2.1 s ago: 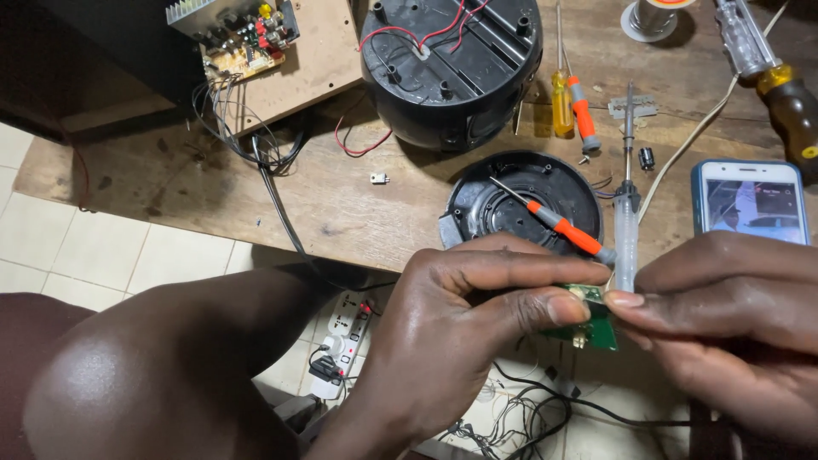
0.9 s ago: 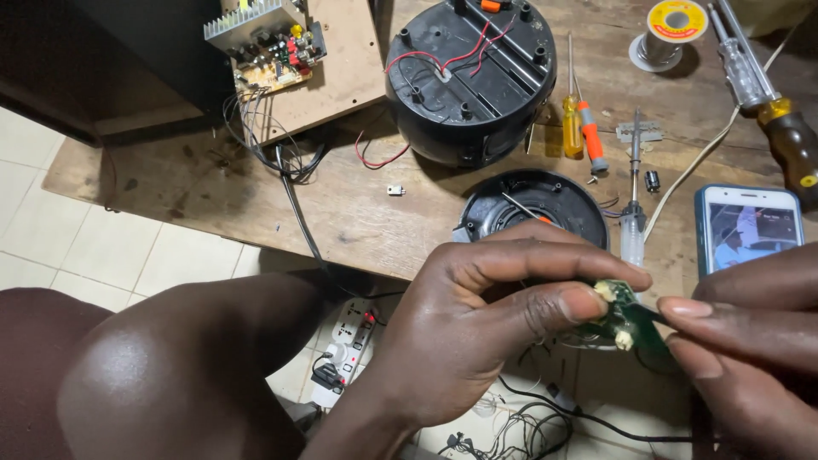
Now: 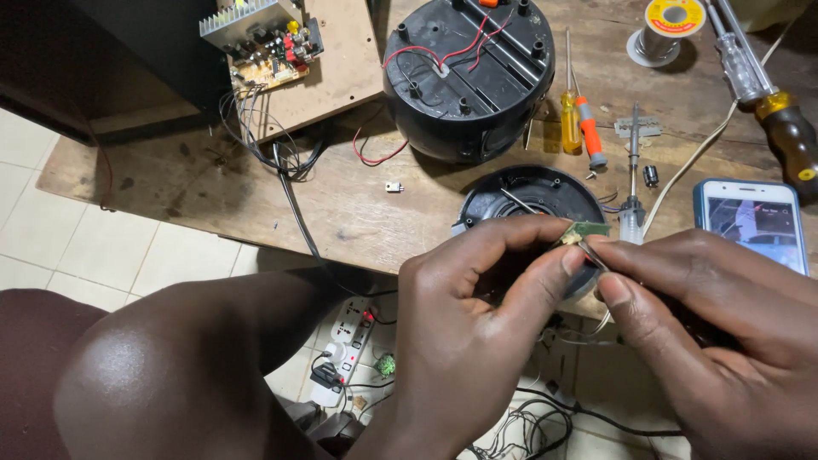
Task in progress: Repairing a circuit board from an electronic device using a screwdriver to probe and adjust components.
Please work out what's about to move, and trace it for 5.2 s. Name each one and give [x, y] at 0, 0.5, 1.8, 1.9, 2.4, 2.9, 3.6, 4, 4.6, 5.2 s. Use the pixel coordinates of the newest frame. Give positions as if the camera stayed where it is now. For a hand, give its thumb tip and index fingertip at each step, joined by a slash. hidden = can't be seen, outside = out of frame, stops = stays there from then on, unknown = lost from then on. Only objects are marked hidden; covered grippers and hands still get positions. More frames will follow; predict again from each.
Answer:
green circuit board: [575, 240] [572, 246] [567, 302] [563, 300] [555, 302] [552, 300] [573, 258] [589, 258] [570, 257] [562, 255]
red-handled flat screwdriver: [606, 270] [592, 274] [635, 293] [630, 294] [607, 287] [593, 290] outside [756, 124] [757, 239] [610, 258]
left hand: [563, 262]/[566, 236] [553, 279]/[565, 251] [562, 275]/[582, 254] [559, 278]/[576, 257] [538, 290]/[563, 268] [533, 294]/[556, 277] [545, 237]/[558, 223] [556, 250]/[574, 230] [548, 242]/[562, 225] [540, 242]/[570, 221]
right hand: [602, 289]/[597, 250] [603, 297]/[580, 261] [611, 301]/[593, 255] [620, 309]/[587, 262] [601, 305]/[590, 275] [581, 305]/[598, 268] [761, 193]/[761, 182] [718, 129]/[724, 110] [677, 227]/[679, 203] [612, 285]/[610, 242]

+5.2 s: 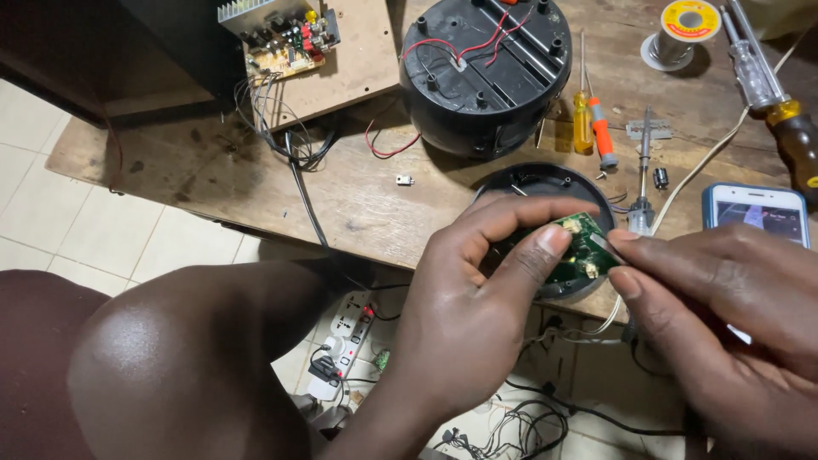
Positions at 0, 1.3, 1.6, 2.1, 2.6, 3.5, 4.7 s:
green circuit board: [575, 256] [587, 239] [596, 239] [607, 241] [584, 238] [602, 260] [561, 270]
red-handled flat screwdriver: [621, 261] [607, 264] [608, 263] [614, 266] [601, 252] [700, 286] [703, 261]
left hand: [553, 242]/[584, 222] [570, 259]/[598, 226] [584, 260]/[608, 228] [597, 264]/[613, 228] [570, 257]/[583, 227] [584, 262]/[601, 237] [538, 216]/[568, 223]
right hand: [622, 288]/[621, 244] [607, 289]/[615, 262] [606, 292]/[618, 269] [611, 296]/[624, 276] [610, 277]/[621, 260] [641, 275]/[652, 237] [659, 260]/[639, 247]

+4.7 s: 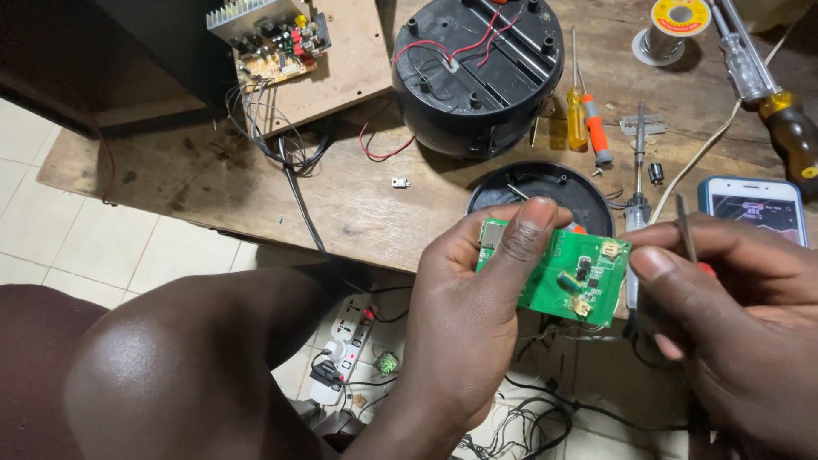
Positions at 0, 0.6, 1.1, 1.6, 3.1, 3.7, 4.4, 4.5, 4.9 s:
green circuit board: [556, 271] [606, 271] [603, 280] [597, 280] [580, 282] [606, 286] [587, 282] [580, 277] [600, 246]
red-handled flat screwdriver: [697, 259] [709, 259] [717, 256] [714, 259] [716, 254] [721, 249] [720, 251] [723, 255] [767, 291]
left hand: [532, 218]/[562, 224] [595, 253]/[606, 248] [596, 260]/[609, 256] [582, 255]/[602, 253] [560, 258]/[579, 252] [591, 264]/[610, 258] [573, 256]/[592, 247] [563, 246]/[580, 238] [580, 258]/[559, 201]
right hand: [654, 259]/[634, 246] [667, 272]/[657, 258] [674, 272]/[657, 270] [663, 273]/[653, 272] [665, 271]/[647, 264] [673, 267]/[661, 268] [672, 268]/[656, 260] [665, 270]/[653, 258] [667, 292]/[667, 269]

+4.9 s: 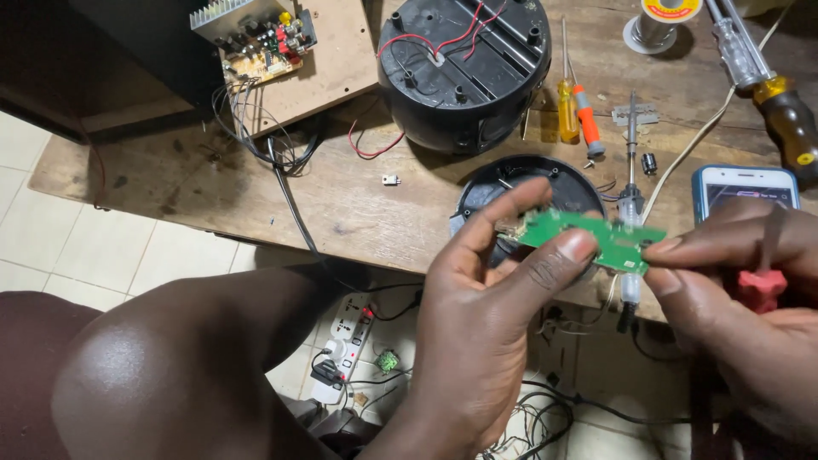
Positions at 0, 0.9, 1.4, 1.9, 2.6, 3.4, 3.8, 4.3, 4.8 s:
green circuit board: [591, 238] [575, 222] [591, 224] [631, 255] [708, 299] [716, 283] [701, 263] [606, 233] [594, 224]
red-handled flat screwdriver: [762, 279] [755, 260] [736, 258] [765, 236] [795, 237] [810, 235] [795, 215] [807, 162] [768, 200]
left hand: [566, 251]/[547, 194] [592, 268]/[559, 175] [601, 271]/[578, 181] [655, 304]/[617, 222] [727, 367]/[712, 264] [756, 356]/[668, 229] [705, 325]/[687, 238] [549, 232]/[614, 220] [544, 231]/[605, 214]
right hand: [660, 282]/[661, 259] [681, 262]/[673, 236] [688, 267]/[666, 244] [745, 254]/[719, 263] [806, 258]/[760, 271] [817, 252]/[776, 278] [797, 242]/[769, 261] [762, 167]/[739, 185] [720, 188]/[703, 191]

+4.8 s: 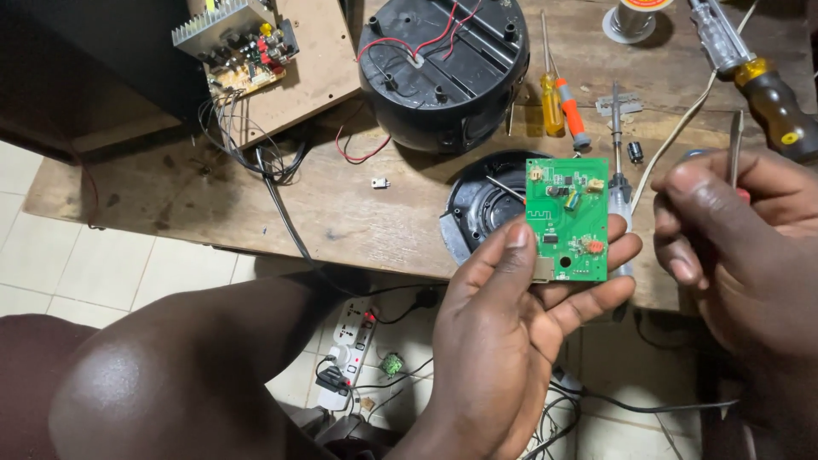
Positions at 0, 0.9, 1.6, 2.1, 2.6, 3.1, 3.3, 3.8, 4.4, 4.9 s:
green circuit board: [566, 220] [552, 213] [567, 217] [582, 223] [566, 210] [575, 201] [560, 188] [550, 174] [549, 197] [552, 205]
red-handled flat screwdriver: [738, 187] [681, 226] [675, 228] [685, 238] [676, 232] [675, 236] [626, 216] [583, 224] [575, 238] [570, 249]
left hand: [518, 230]/[578, 210] [541, 250]/[563, 211] [559, 254]/[559, 219] [575, 267]/[546, 204] [578, 266]/[570, 221] [571, 265]/[551, 199] [542, 245]/[531, 178] [528, 235]/[505, 152] [536, 260]/[524, 173] [531, 268]/[528, 187]
right hand: [691, 178]/[675, 181] [625, 240]/[612, 225] [638, 237]/[612, 236] [631, 248]/[627, 245] [627, 241]/[617, 235] [627, 248]/[620, 243] [650, 228]/[608, 223] [598, 245]/[582, 212] [588, 254]/[586, 231] [587, 266]/[585, 247]

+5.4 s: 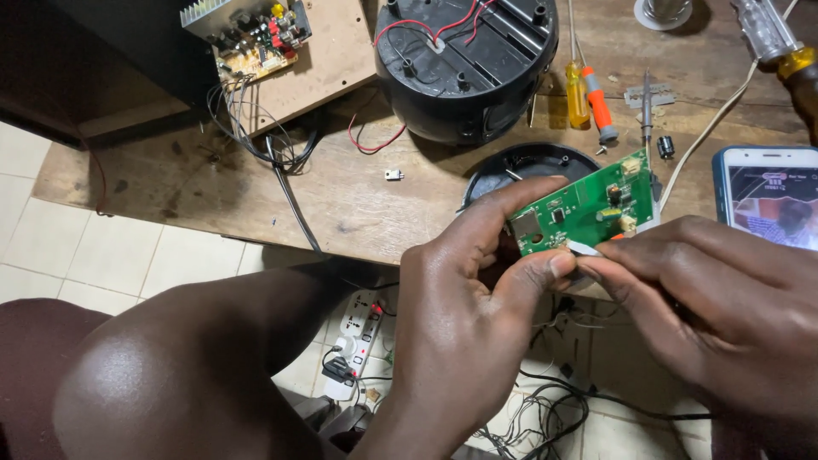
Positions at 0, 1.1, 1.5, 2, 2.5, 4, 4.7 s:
green circuit board: [584, 210] [563, 173] [580, 189] [576, 203] [574, 212] [551, 215] [557, 213]
red-handled flat screwdriver: [592, 252] [602, 213] [596, 220] [583, 239] [576, 246] [552, 247] [558, 240]
left hand: [553, 270]/[559, 187] [533, 224]/[522, 161] [533, 218]/[544, 181] [531, 238]/[547, 201] [531, 245]/[554, 218] [511, 248]/[528, 218] [515, 242]/[537, 218]
right hand: [612, 272]/[604, 254] [624, 266]/[616, 212] [621, 279]/[611, 230] [620, 288]/[596, 243] [605, 292]/[588, 264] [588, 287]/[574, 256] [590, 278]/[577, 249]

